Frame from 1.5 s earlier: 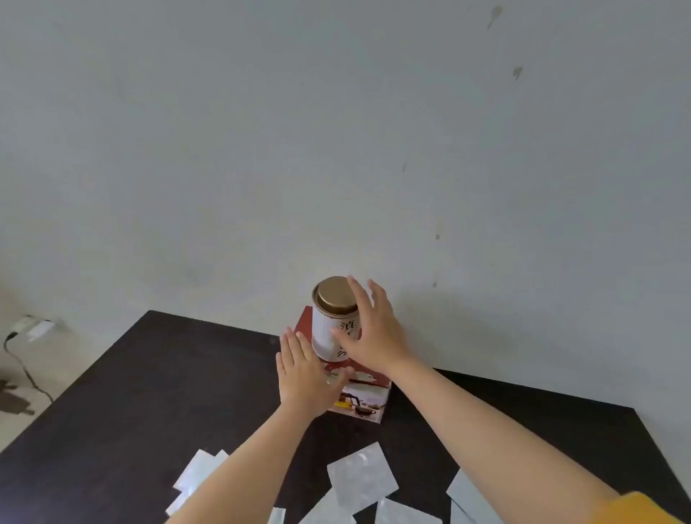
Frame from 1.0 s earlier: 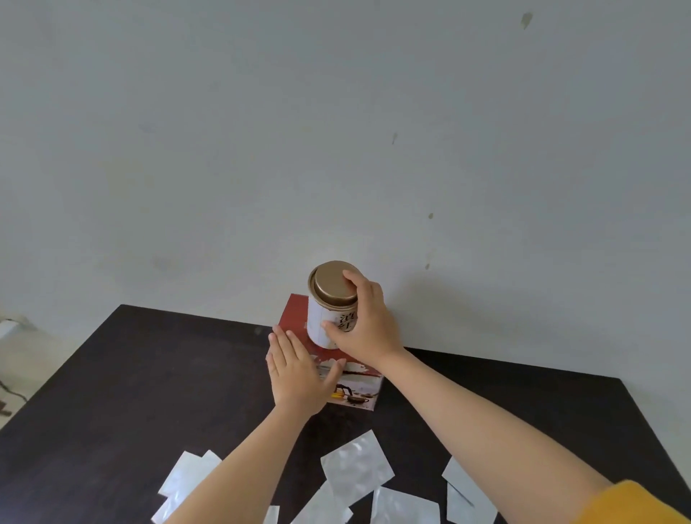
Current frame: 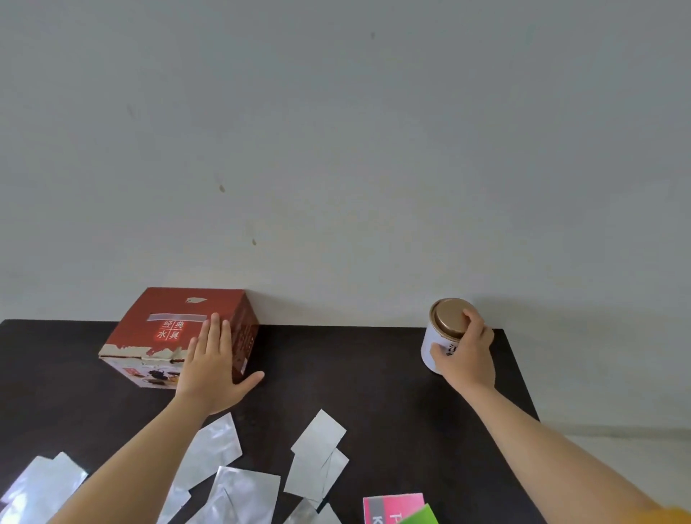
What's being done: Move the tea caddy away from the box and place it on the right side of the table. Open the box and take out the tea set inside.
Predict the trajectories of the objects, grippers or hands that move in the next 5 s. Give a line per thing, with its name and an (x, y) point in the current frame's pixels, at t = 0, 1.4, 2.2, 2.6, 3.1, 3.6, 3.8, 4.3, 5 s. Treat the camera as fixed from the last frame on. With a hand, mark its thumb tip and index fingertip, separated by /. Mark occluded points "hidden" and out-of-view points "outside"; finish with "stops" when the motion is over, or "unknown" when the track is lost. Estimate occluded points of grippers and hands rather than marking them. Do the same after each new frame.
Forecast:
red cardboard tea set box: (181, 337) (181, 337) (181, 337) (181, 337) (175, 342) (181, 339) (171, 346) (133, 417) (135, 417)
left hand: (265, 369)/(226, 323) (160, 386)/(151, 330) (136, 405)/(139, 345) (135, 406)/(136, 345) (134, 394)/(136, 345) (132, 357)/(122, 344) (120, 367)/(112, 352) (57, 473)/(43, 443) (80, 378)/(75, 333)
right hand: (433, 350)/(464, 312) (219, 382)/(252, 335) (149, 408)/(160, 353) (149, 402)/(160, 355) (151, 406)/(164, 373) (182, 357)/(211, 334) (171, 369)/(197, 342) (138, 466)/(178, 427) (132, 376)/(179, 330)

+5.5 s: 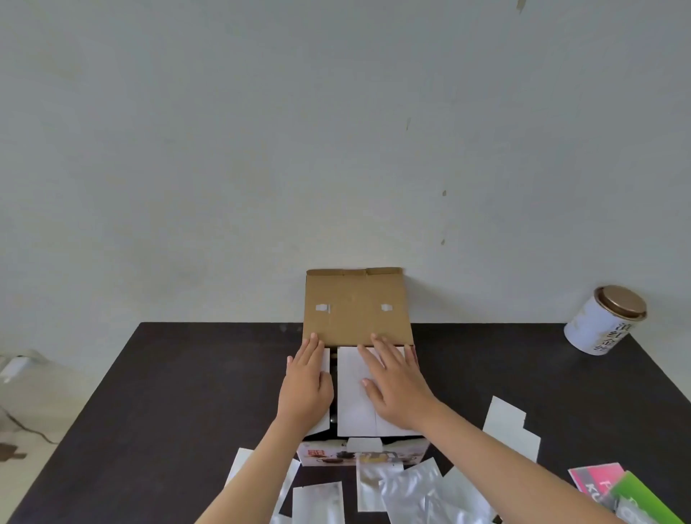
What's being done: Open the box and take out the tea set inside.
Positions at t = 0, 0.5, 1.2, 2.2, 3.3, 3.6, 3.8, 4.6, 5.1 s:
stack of round wooden coasters: hidden hidden (391, 397) (391, 397) (387, 398) (389, 400) (390, 391) (537, 391) (533, 356)
left hand: (317, 369)/(319, 338) (320, 366)/(318, 335) (324, 365)/(319, 335) (332, 372)/(344, 338) (344, 394)/(302, 356) (344, 393)/(303, 357) (344, 396)/(305, 356) (438, 405)/(350, 371) (433, 405)/(350, 376)
right hand: (365, 377)/(362, 342) (357, 371)/(333, 351) (399, 372)/(421, 354) (371, 401)/(402, 359) (370, 421)/(386, 363) (372, 418)/(386, 367) (371, 413)/(386, 354) (516, 408)/(528, 369) (517, 373)/(532, 343)

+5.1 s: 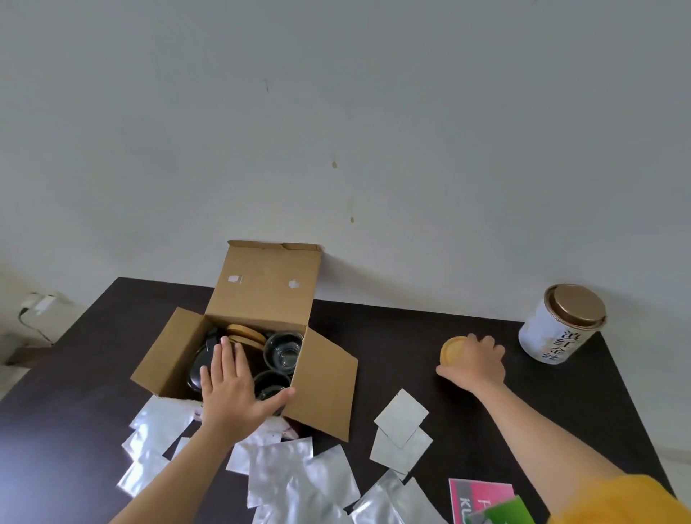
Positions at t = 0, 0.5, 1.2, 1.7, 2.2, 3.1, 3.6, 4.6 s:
stack of round wooden coasters: (458, 354) (443, 325) (449, 330) stops
glass teacup with black handle: (284, 352) (284, 352) (279, 350) (278, 349) (280, 313) (501, 362) (489, 333) (498, 324)
right hand: (437, 369)/(469, 340) (419, 336)/(460, 313) (260, 348)/(284, 329) (256, 360)/(280, 332) (259, 323)/(291, 296) (485, 367)/(505, 350) (488, 339)/(494, 319) (334, 349)/(335, 327)

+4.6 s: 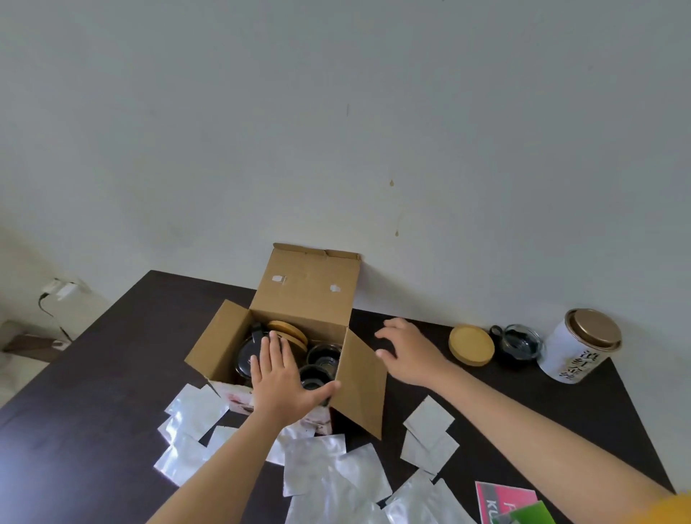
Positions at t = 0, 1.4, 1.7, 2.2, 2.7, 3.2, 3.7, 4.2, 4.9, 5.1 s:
glass teacup with black handle: (314, 379) (358, 347) (456, 392) (523, 405) (518, 372) (524, 375) stops
glass teacup with black handle: (325, 359) (325, 359) (325, 359) (325, 359) (325, 359) (325, 359) hidden hidden (321, 366) (318, 342)
left hand: (339, 380)/(282, 335) (285, 396)/(258, 335) (343, 388)/(285, 341) (342, 385)/(286, 342) (345, 385)/(288, 342) (346, 387)/(287, 341) (339, 387)/(283, 342) (340, 384)/(283, 340) (342, 383)/(283, 340) (346, 386)/(283, 341)
right hand: (377, 349)/(376, 329) (338, 360)/(366, 329) (437, 400)/(463, 378) (507, 398)/(541, 390) (498, 366)/(531, 369) (422, 351)/(436, 334) (313, 356)/(316, 355) (315, 361)/(319, 352) (307, 354)/(313, 342) (299, 343)/(316, 322)

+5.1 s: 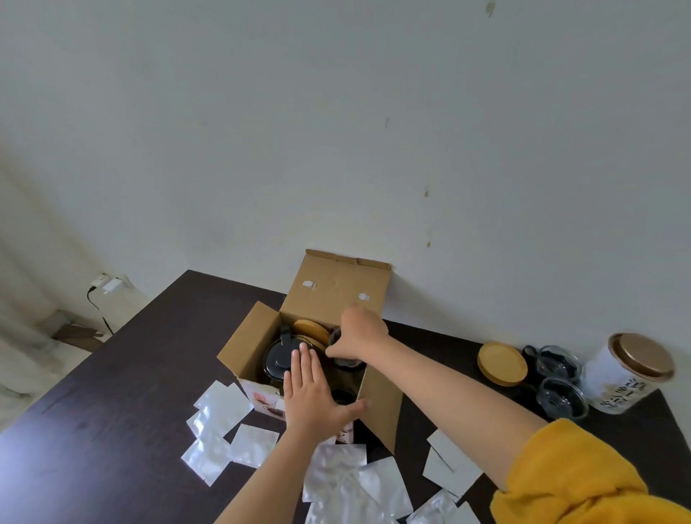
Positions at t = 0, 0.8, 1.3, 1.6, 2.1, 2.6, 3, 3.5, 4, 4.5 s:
glass teacup with black handle: (345, 349) (579, 459) (572, 454) (566, 444) stops
glass teacup with black handle: (343, 399) (343, 399) (343, 399) (343, 399) (343, 399) (343, 399) (340, 401) (341, 400) (367, 362) (595, 423)
left hand: (372, 394)/(311, 345) (370, 394)/(313, 346) (369, 396)/(313, 345) (370, 395)/(312, 346) (371, 397)/(313, 347) (345, 399)/(299, 345) (338, 402)/(290, 350) (337, 404)/(289, 351) (338, 403)/(290, 351) (347, 401)/(290, 352)
right hand: (326, 348)/(344, 328) (577, 484)/(571, 429) (571, 478)/(572, 424) (566, 465)/(570, 415) (479, 415)/(479, 378) (340, 359)/(336, 352) (324, 398)/(335, 388) (317, 397)/(330, 387) (348, 360)/(370, 349) (564, 411)/(594, 403)

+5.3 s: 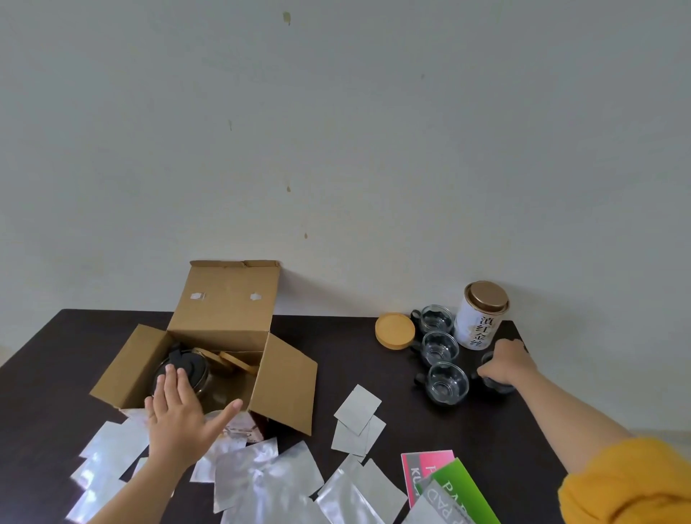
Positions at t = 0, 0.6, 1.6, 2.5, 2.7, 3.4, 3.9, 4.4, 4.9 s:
glass teacup with black handle: (497, 372) (490, 367) (483, 367) stops
stack of round wooden coasters: (226, 361) (226, 361) (226, 361) (213, 352) (212, 350) (263, 321) (322, 356) (330, 369) (304, 370)
left hand: (239, 401)/(187, 376) (239, 400)/(189, 376) (204, 404)/(183, 363) (179, 418)/(187, 363) (166, 422)/(186, 362) (186, 418)/(184, 380) stops
right hand: (474, 373)/(495, 357) (467, 364)/(488, 341) (226, 351)/(234, 340) (222, 359)/(225, 343) (221, 357)/(223, 346) (274, 327)/(276, 312) (330, 372)/(329, 362) (330, 393)/(329, 385) (255, 337)/(257, 325)

